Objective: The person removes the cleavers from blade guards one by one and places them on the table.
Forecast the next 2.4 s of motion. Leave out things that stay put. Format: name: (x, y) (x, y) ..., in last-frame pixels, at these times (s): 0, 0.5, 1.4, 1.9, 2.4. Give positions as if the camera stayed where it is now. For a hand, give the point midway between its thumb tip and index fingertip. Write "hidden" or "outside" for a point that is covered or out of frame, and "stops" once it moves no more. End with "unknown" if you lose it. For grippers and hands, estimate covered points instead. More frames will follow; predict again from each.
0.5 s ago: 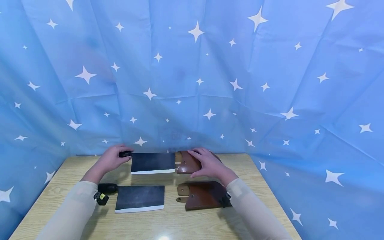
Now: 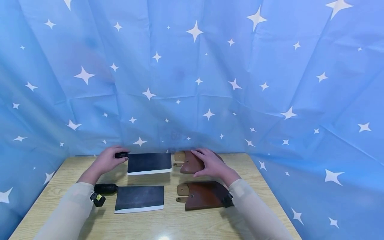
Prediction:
black-handled cleaver: (145, 163) (142, 164) (140, 169) stops
left hand: (133, 155) (131, 157) (128, 162) stops

